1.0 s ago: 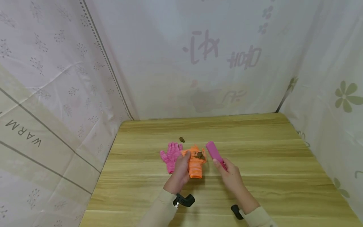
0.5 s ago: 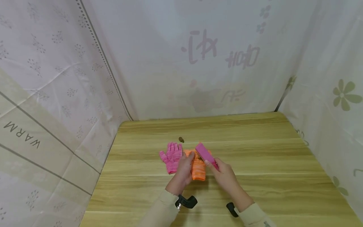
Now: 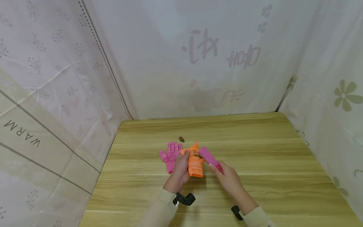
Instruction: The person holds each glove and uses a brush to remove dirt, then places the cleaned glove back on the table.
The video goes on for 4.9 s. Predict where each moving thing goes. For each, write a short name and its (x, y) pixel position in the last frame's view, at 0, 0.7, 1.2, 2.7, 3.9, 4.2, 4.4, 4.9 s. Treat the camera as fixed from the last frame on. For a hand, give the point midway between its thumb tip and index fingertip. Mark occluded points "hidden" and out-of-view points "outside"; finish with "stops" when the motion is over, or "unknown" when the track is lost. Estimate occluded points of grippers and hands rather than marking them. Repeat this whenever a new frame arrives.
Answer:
orange knit glove: (196, 161) (198, 163) (196, 160) (197, 154) (194, 156) stops
pink scrub brush: (211, 160) (209, 154) (210, 158) (204, 142) (200, 149) (204, 151) (206, 152) (209, 153)
left hand: (196, 149) (201, 150) (197, 149) (201, 142) (199, 144) (197, 146) stops
right hand: (218, 167) (215, 161) (216, 166) (212, 150) (208, 155) (211, 157) (213, 158) (216, 159)

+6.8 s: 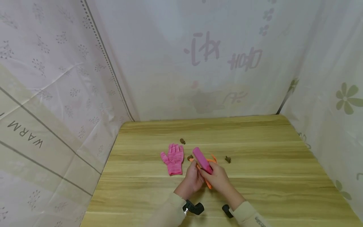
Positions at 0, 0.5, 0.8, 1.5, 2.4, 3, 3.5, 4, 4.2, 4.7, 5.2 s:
orange knit glove: (206, 173) (208, 176) (209, 172) (207, 169) (204, 162) (200, 156) stops
pink scrub brush: (202, 161) (206, 160) (210, 157) (214, 154) (219, 154) (221, 151) (206, 156) stops
left hand: (210, 159) (213, 161) (213, 165) (210, 164) (204, 153) (195, 149) (198, 149) (196, 148) (195, 149) (197, 148) (198, 149)
right hand: (207, 167) (213, 170) (216, 166) (219, 165) (222, 162) (225, 159) (212, 162) stops

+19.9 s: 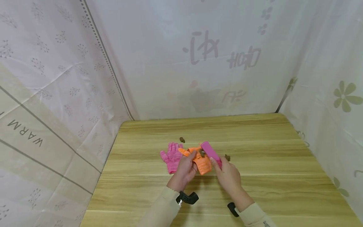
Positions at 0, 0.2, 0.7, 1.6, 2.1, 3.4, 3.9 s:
pink scrub brush: (212, 154) (212, 154) (204, 156) (215, 155) (204, 155) (205, 153) (208, 152)
right hand: (220, 160) (218, 161) (212, 162) (222, 161) (211, 161) (213, 159) (216, 159)

